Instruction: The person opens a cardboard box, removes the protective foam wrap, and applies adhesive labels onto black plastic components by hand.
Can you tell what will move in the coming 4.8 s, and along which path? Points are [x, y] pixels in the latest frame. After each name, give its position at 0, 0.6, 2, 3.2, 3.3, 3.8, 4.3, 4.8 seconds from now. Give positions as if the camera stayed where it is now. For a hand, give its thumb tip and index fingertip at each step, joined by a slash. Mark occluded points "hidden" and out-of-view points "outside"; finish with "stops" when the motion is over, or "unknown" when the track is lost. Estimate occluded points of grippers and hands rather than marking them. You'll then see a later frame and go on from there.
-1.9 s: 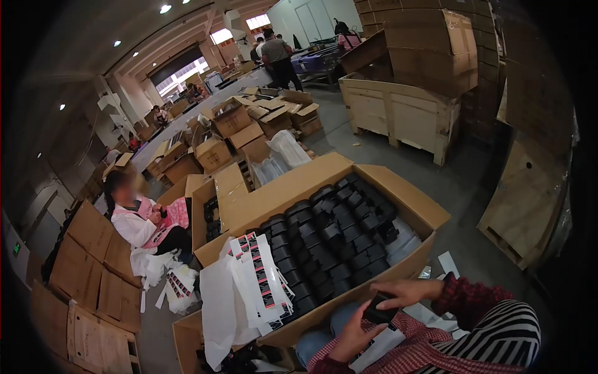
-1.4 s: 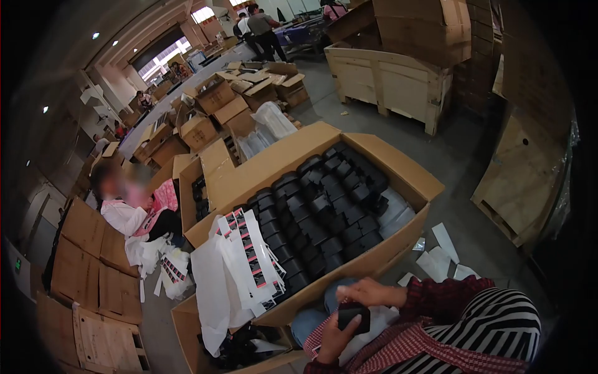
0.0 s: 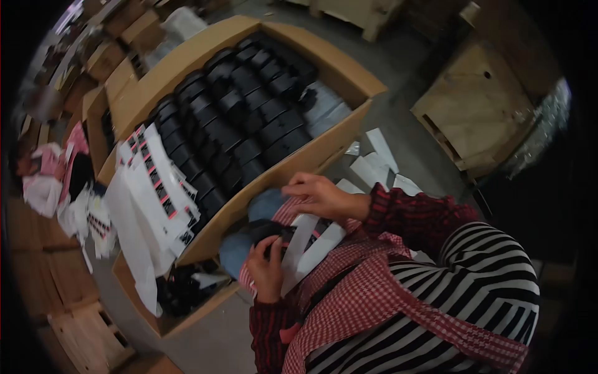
black plastic component: [267, 235] [266, 237] [266, 248] [240, 246] stops
white label backing strip: [311, 243] [318, 256] [313, 263] [285, 269] stops
black and red adhesive label: hidden hidden [296, 240] [230, 255] [230, 255] [232, 255] stops
left hand: [278, 242]/[275, 239] [262, 229]/[260, 227] [278, 248]/[274, 246] [250, 263]/[212, 242] [250, 263]/[212, 242] [249, 262]/[211, 244] [252, 262]/[214, 243] [253, 261]/[216, 243]
right hand: [292, 212]/[288, 201] [295, 213]/[285, 197] [307, 237]/[299, 236] [243, 239]/[246, 238] [243, 239]/[247, 239] [245, 242]/[246, 238] [247, 241]/[250, 235] [250, 239]/[250, 232]

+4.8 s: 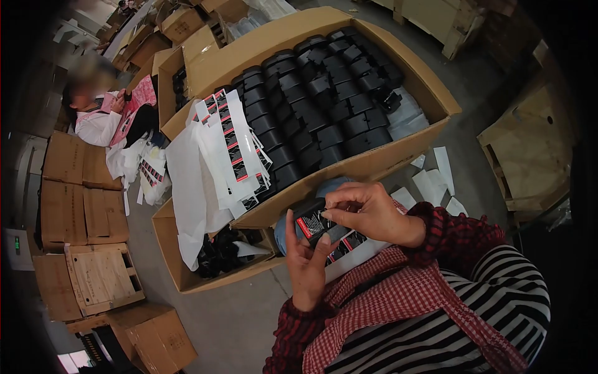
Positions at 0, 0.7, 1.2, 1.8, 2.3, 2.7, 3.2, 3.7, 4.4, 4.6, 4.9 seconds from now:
black plastic component: [317, 222] [317, 221] [325, 224] [316, 232] [224, 254] hidden hidden hidden hidden hidden hidden
black plastic component: [391, 101] [391, 101] [391, 101] [391, 101] [390, 99] [393, 102] [355, 206] [340, 219] [322, 226] [339, 218] [345, 222]
left hand: [326, 236]/[290, 212] [328, 235]/[293, 208] [317, 231]/[303, 219] [302, 229]/[295, 220] [215, 264]/[217, 258] [247, 242]/[246, 234] [356, 224]/[354, 204] [339, 219]/[339, 208] [321, 236]/[311, 220] [339, 241]/[342, 231] [350, 247]/[349, 232]
right hand: [329, 216]/[331, 209] [330, 216]/[330, 205] [326, 205]/[336, 191] [315, 219]/[310, 204] [395, 118]/[389, 107] [396, 113]/[393, 99] [347, 177]/[329, 173] [333, 196]/[324, 194] [373, 243]/[359, 218] [368, 246]/[352, 224] [369, 249]/[355, 239]

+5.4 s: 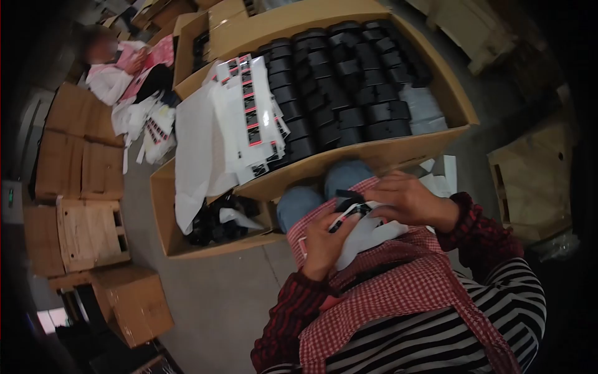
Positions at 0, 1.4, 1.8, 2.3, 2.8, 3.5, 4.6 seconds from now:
black plastic component: [349, 202] [357, 196] [351, 198] [355, 201] [366, 194] [372, 207] [352, 198]
black and red adhesive label: [360, 209] [363, 211] [361, 213] [364, 211] [370, 209] [370, 209] [392, 201]
left hand: [357, 220]/[354, 214] [358, 220]/[358, 208] [358, 220]/[356, 210] [358, 223]/[355, 213] [363, 220]/[361, 208] [361, 216]/[358, 214] [331, 221]/[324, 204]
right hand: [379, 217]/[367, 196] [373, 217]/[368, 208] [371, 219]/[362, 207] [373, 215]/[368, 202] [374, 214]/[367, 202] [374, 215]/[367, 199] [391, 208]/[390, 200]

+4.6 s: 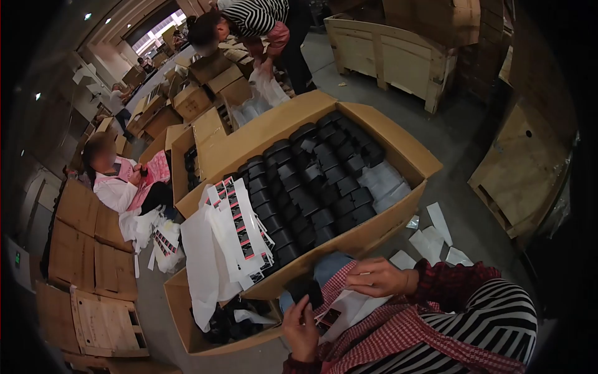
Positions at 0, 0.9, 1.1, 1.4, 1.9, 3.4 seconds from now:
black and red adhesive label: [350, 283] [302, 291] stops
right hand: [352, 288]/[347, 283] [314, 285]/[319, 284] [317, 286]/[317, 283] [317, 285]/[321, 282] [318, 284]/[319, 279] [308, 288]/[303, 270]

